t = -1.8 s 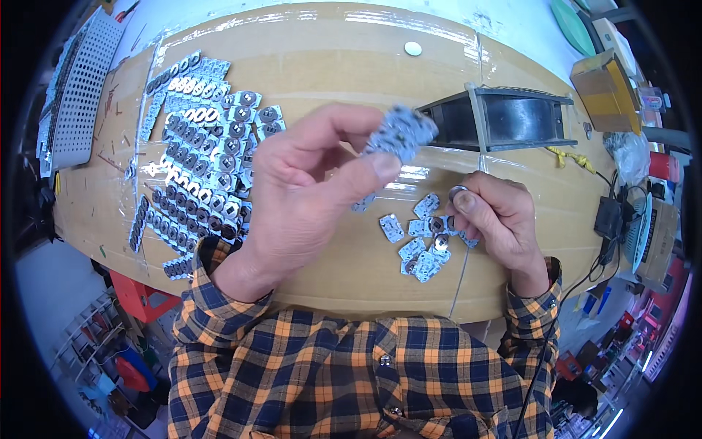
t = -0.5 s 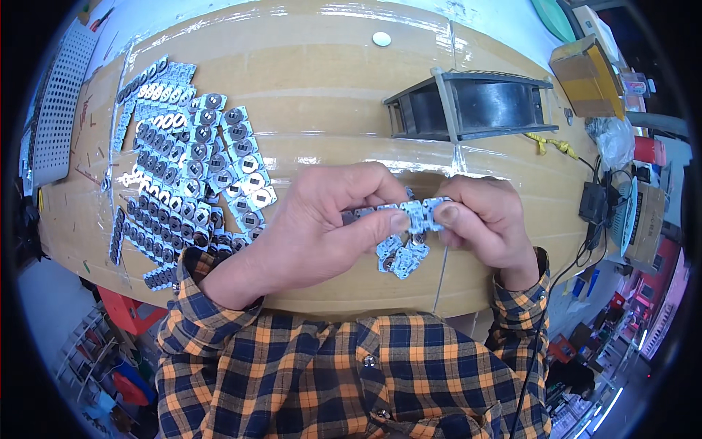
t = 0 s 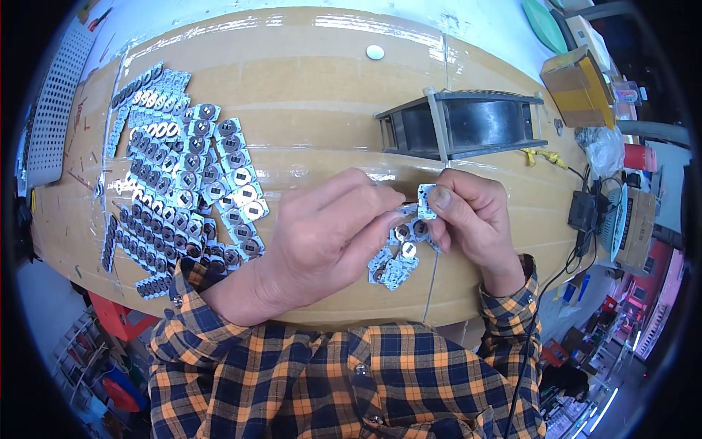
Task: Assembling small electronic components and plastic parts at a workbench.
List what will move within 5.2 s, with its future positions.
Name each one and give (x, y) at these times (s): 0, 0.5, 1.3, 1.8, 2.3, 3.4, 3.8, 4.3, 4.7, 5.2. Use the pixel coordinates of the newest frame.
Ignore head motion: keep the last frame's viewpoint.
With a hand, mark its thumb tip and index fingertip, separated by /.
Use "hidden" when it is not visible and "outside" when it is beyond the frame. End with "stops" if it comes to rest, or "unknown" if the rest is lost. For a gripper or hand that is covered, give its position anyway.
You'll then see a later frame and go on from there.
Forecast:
strip of light-blue circuit boards: (404, 209) (409, 203) (404, 185) (412, 185) (411, 188) (411, 186) (413, 189) (386, 207) (382, 215) (381, 215)
small light-blue circuit board: (428, 202) (428, 202) (431, 180) (429, 184) (427, 187) (427, 184) (429, 186) hidden hidden hidden
left hand: (391, 218)/(399, 200) (385, 217)/(394, 200) (386, 196)/(392, 180) (387, 195)/(403, 177) (386, 203)/(399, 179) (384, 202)/(399, 176) (386, 207)/(400, 183) (375, 205)/(389, 194) (384, 217)/(393, 212) (382, 222)/(391, 220)
right hand: (437, 187)/(435, 219) (435, 190)/(436, 221) (436, 175)/(430, 194) (436, 175)/(429, 198) (433, 178)/(428, 202) (435, 173)/(428, 202) (435, 175)/(431, 205) (424, 212)/(426, 217) (425, 216)/(426, 228) (428, 210)/(426, 225)

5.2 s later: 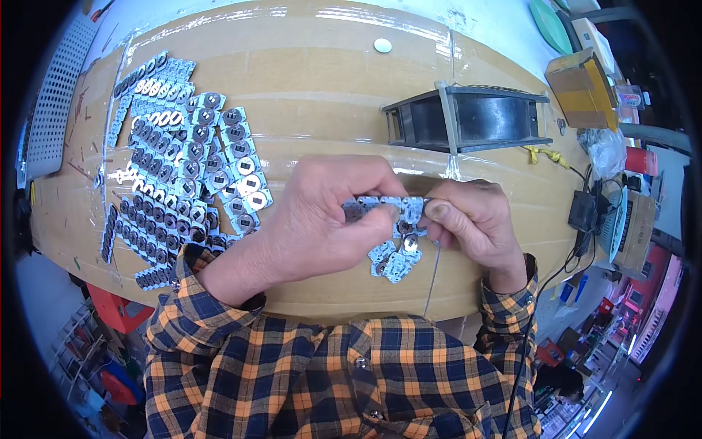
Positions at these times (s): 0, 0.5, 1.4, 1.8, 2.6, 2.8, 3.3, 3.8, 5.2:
strip of light-blue circuit boards: (386, 207) (393, 214) (390, 197) (408, 195) (407, 185) (407, 186) (404, 204) (394, 198) (402, 190)
small light-blue circuit board: (412, 210) (433, 214) (432, 190) (429, 191) (428, 180) (428, 181) (427, 186) hidden hidden
small light-blue circuit board: hidden hidden hidden hidden hidden hidden hidden (412, 199) (433, 190)
left hand: (387, 214)/(395, 212) (413, 217)/(410, 205) (392, 199)/(406, 182) (393, 196)/(410, 183) (396, 186)/(409, 173) (395, 186)/(409, 173) (393, 194)/(411, 183) (387, 201)/(411, 187) (395, 197)/(406, 180)
right hand: (432, 204)/(429, 219) (443, 203)/(444, 236) (438, 182)/(437, 213) (439, 181)/(435, 214) (435, 176)/(436, 201) (435, 177)/(436, 201) (435, 179)/(431, 201) (436, 194)/(432, 210) (438, 183)/(440, 210)

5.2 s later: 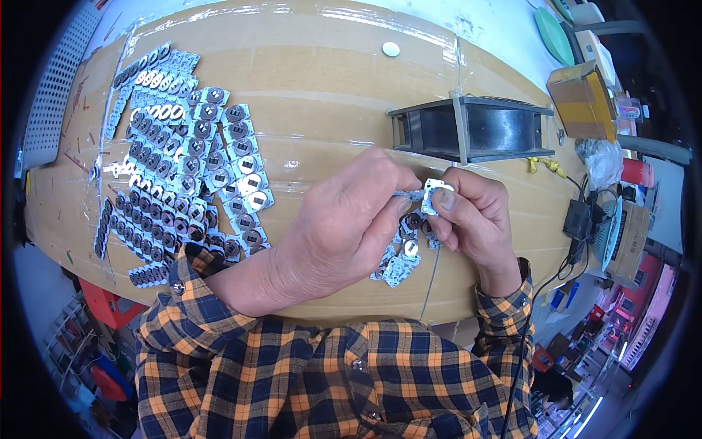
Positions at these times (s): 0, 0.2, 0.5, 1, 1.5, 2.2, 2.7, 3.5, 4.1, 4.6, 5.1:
strip of light-blue circuit boards: (406, 195) (406, 194) (404, 190) (394, 186) (384, 187) (380, 194) (383, 193) (411, 193) (393, 210) (394, 199) (397, 196)
silver coin cell battery: hidden hidden hidden hidden hidden hidden hidden hidden hidden (423, 219) (443, 202)
small light-blue circuit board: (435, 196) (435, 196) (435, 194) (429, 184) (421, 189) (415, 191) (418, 189) (427, 189) (423, 212) hidden hidden
left hand: (398, 203)/(411, 186) (398, 202)/(410, 185) (395, 196)/(406, 181) (388, 191)/(400, 177) (382, 196)/(391, 181) (384, 197)/(397, 183) (385, 195)/(399, 183) (393, 191)/(415, 184) (392, 207)/(408, 198) (389, 203)/(413, 187) (400, 204)/(419, 184)
right hand: (441, 190)/(442, 216) (440, 190)/(442, 216) (438, 190)/(442, 215) (434, 179)/(431, 200) (431, 188)/(430, 199) (422, 193)/(426, 203) (431, 186)/(427, 202) (438, 179)/(435, 210) (437, 203)/(439, 219) (428, 225)/(429, 229) (437, 209)/(437, 220)

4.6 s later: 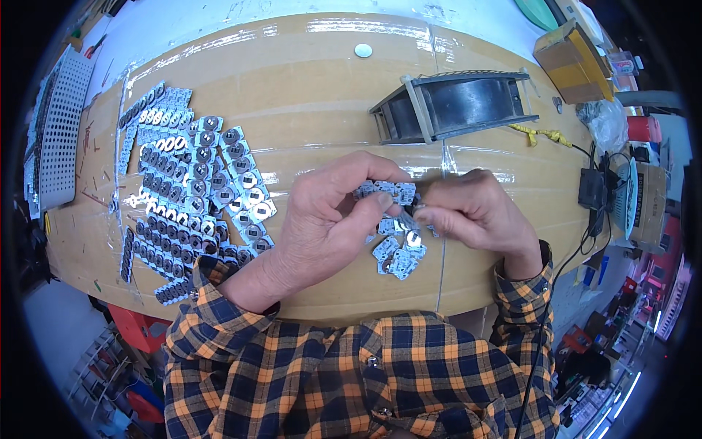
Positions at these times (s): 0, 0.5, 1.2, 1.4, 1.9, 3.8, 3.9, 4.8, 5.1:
strip of light-blue circuit boards: (386, 192) (387, 189) (400, 208) (386, 185) (399, 182) (403, 175) stops
silver coin cell battery: (420, 209) (437, 188) hidden hidden hidden hidden hidden hidden hidden
small light-blue circuit board: (405, 193) (409, 190) (433, 209) (426, 179) (421, 180) (423, 170) stops
left hand: (382, 197)/(403, 178) (390, 197)/(407, 173) (400, 210)/(408, 201) (392, 194)/(403, 173) (387, 194)/(396, 173) (380, 188)/(397, 163) stops
right hand: (425, 214)/(429, 218) (431, 196)/(434, 207) (430, 200)/(430, 219) (433, 171)/(435, 201) (427, 170)/(430, 202) (424, 163)/(439, 194) (425, 162)/(440, 194) (427, 160)/(428, 188) (431, 157)/(433, 190)

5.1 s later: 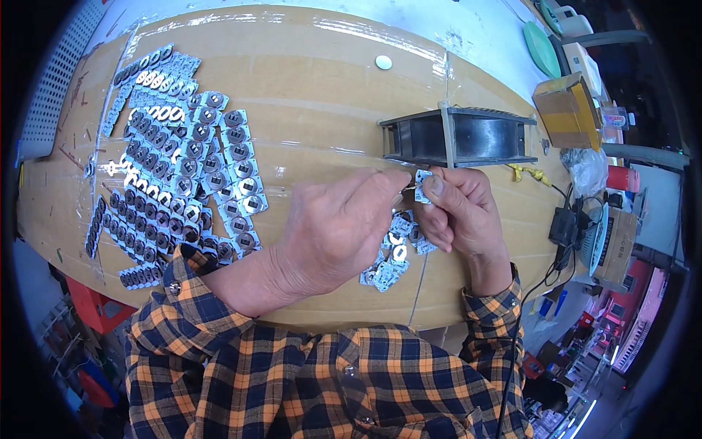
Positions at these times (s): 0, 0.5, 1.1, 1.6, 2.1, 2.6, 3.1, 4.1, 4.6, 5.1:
strip of light-blue circuit boards: (406, 189) (404, 192) (403, 192) (406, 197) (406, 200) (405, 194) (400, 194) (370, 196) (369, 219) (371, 206)
small light-blue circuit board: (423, 187) (424, 191) (420, 190) (423, 196) (423, 199) (421, 191) (427, 191) (416, 187) (410, 199) (406, 208)
left hand: (379, 196)/(402, 176) (379, 199)/(400, 180) (383, 203)/(400, 182) (383, 208)/(400, 188) (380, 207)/(400, 191) (384, 210)/(396, 190) (380, 202)/(394, 187) (370, 206)/(382, 179) (378, 209)/(382, 198) (379, 211)/(387, 202)
right hand: (432, 179)/(427, 209) (433, 184)/(433, 216) (427, 183)/(422, 209) (432, 192)/(426, 210) (433, 196)/(428, 213) (429, 188)/(424, 204) (434, 183)/(434, 209) (424, 182)/(423, 212) (421, 195)/(413, 218) (418, 202)/(413, 228)

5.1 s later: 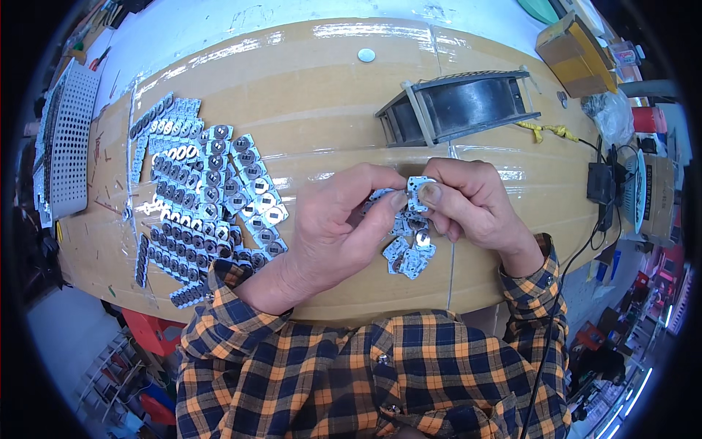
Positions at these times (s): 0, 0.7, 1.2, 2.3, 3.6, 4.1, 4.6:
strip of light-blue circuit boards: (383, 198) (400, 181) (407, 180) (388, 188) (385, 188) (375, 182) (387, 209)
small light-blue circuit board: (418, 193) (419, 179) (422, 173) (420, 178) (437, 168) (430, 170) (431, 167)
left hand: (392, 201)/(397, 191) (392, 182)/(400, 172) (394, 179)/(400, 166) (401, 186)/(402, 193) (396, 197)/(400, 171) (378, 192)/(378, 161) (385, 204)/(397, 182)
right hand: (427, 185)/(430, 212) (424, 171)/(432, 202) (430, 168)/(436, 195) (422, 186)/(434, 197) (441, 164)/(444, 181) (434, 168)/(429, 181) (437, 169)/(446, 183)

